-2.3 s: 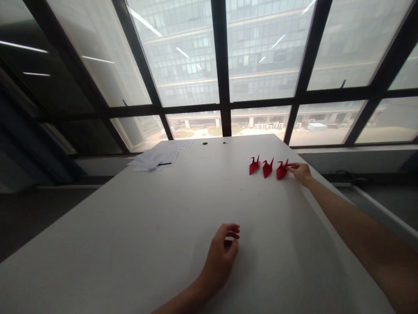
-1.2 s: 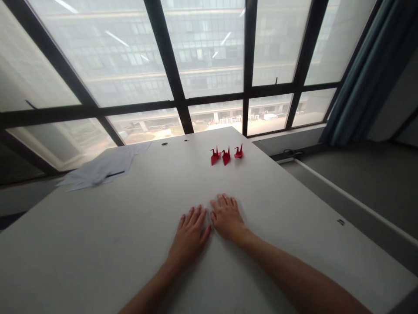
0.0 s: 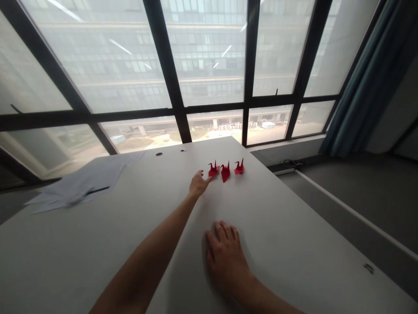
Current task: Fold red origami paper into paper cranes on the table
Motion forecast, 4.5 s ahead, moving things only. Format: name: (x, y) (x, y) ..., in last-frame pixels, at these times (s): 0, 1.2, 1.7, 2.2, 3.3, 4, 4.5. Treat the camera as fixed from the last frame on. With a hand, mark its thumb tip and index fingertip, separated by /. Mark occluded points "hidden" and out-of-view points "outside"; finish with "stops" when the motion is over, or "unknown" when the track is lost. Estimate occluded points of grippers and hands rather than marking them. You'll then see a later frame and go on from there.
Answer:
red origami paper crane: (213, 172) (181, 236) (166, 244) (171, 259) (176, 243) (167, 260) (144, 259)
left hand: (211, 177)/(203, 170) (171, 242)/(180, 239) (153, 250)/(160, 243) (164, 251)/(169, 249) (169, 254)/(171, 258) (167, 256)/(173, 245) (149, 255)/(155, 244)
right hand: (210, 248)/(206, 233) (186, 234)/(186, 223) (175, 245)/(169, 244) (175, 245)/(175, 239) unknown

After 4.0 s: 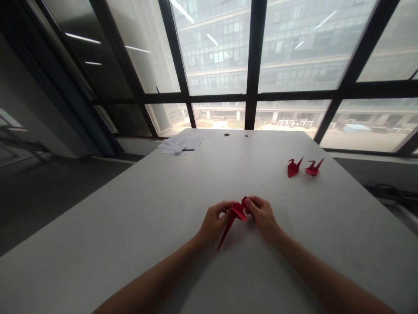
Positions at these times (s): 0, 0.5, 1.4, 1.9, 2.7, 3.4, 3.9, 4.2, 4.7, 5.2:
red origami paper crane: (236, 213) (221, 203) (224, 196) (225, 203) (235, 208) (240, 209) (237, 211) (241, 204) stops
left hand: (236, 210)/(239, 205) (223, 202)/(226, 198) (221, 197)/(220, 192) (222, 198)/(218, 195) (230, 204)/(232, 203) (236, 210)/(235, 204) (234, 209)/(229, 195) (238, 213)/(233, 210) (230, 206)/(234, 210) (234, 207)/(234, 206)
right hand: (245, 199)/(242, 204) (244, 201)/(242, 210) (249, 202)/(240, 211) (233, 220)/(231, 218) (241, 204)/(239, 208) (243, 201)/(241, 203) (240, 202)/(238, 205) (244, 200)/(241, 203) (244, 201)/(243, 205) (247, 199)/(244, 202)

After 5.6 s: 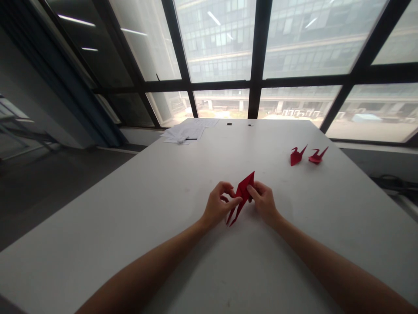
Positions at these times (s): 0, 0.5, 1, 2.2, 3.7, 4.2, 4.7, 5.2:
red origami paper crane: (243, 192) (243, 192) (243, 191) (239, 186) (238, 187) (234, 186) (244, 199) (245, 201)
left hand: (241, 197)/(235, 192) (236, 193)/(234, 187) (239, 196)/(236, 191) (239, 196)/(231, 190) (233, 188)/(228, 182) (228, 185)/(224, 182) (226, 184)/(234, 184) (242, 199)/(237, 184)
right hand: (248, 185)/(246, 191) (249, 185)/(247, 188) (249, 184)/(247, 189) (241, 192)/(242, 195) (246, 188)/(246, 189) (238, 202)/(239, 180) (251, 188)/(249, 188) (252, 187)/(245, 183)

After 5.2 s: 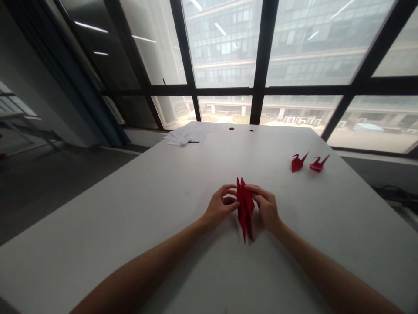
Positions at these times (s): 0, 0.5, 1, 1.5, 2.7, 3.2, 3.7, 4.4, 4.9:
red origami paper crane: (245, 206) (242, 199) (240, 197) (236, 204) (234, 219) stops
left hand: (242, 203)/(238, 188) (241, 202)/(239, 187) (234, 194)/(233, 187) (235, 192)/(233, 193) (240, 197)/(241, 194) (241, 197)/(241, 198) (241, 195)/(243, 197) (239, 199)/(240, 200) (239, 198)/(239, 203)
right hand: (252, 192)/(246, 188) (243, 196)/(246, 189) (243, 196)/(247, 189) (240, 200)/(238, 196) (243, 197)/(242, 195) (242, 197)/(242, 196) (244, 196)/(242, 195) (241, 199)/(239, 195) (242, 200)/(240, 196)

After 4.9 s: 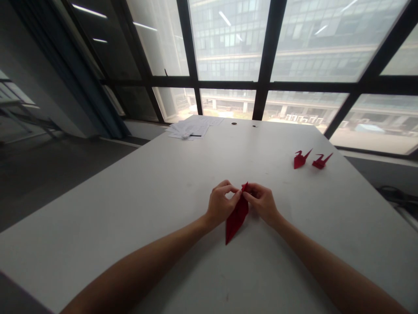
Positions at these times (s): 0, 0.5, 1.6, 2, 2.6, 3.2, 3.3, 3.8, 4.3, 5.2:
red origami paper crane: (237, 215) (239, 217) (236, 207) (240, 201) (240, 197) (239, 201) (239, 207) (242, 212) (238, 212) (235, 211)
left hand: (241, 191)/(241, 196) (241, 193)/(242, 195) (238, 186)/(236, 181) (241, 191)/(236, 177) (242, 192)/(237, 179) (242, 192)/(241, 187) (244, 195)/(244, 191) (248, 200)/(247, 202) (246, 193)/(240, 195) (244, 192)/(247, 199)
right hand: (244, 193)/(242, 189) (244, 192)/(243, 190) (247, 187)/(248, 189) (243, 193)/(245, 192) (247, 190)/(243, 190) (245, 191)/(245, 197) (245, 190)/(245, 196) (248, 187)/(250, 193) (248, 189)/(246, 191) (251, 185)/(247, 190)

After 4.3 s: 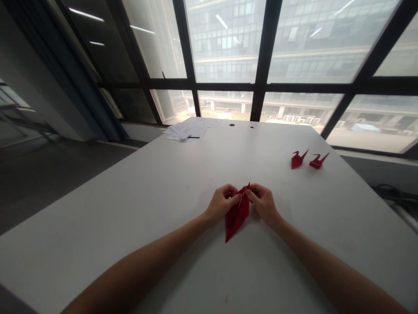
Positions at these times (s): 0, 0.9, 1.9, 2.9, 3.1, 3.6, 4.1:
red origami paper crane: (237, 213) (234, 212) (237, 190) (238, 191) (236, 194) stops
left hand: (244, 194)/(238, 196) (243, 193)/(246, 200) (233, 188)/(234, 187) (228, 188)/(227, 184) (234, 188)/(234, 181) (234, 186)/(239, 183) (232, 184)/(237, 187)

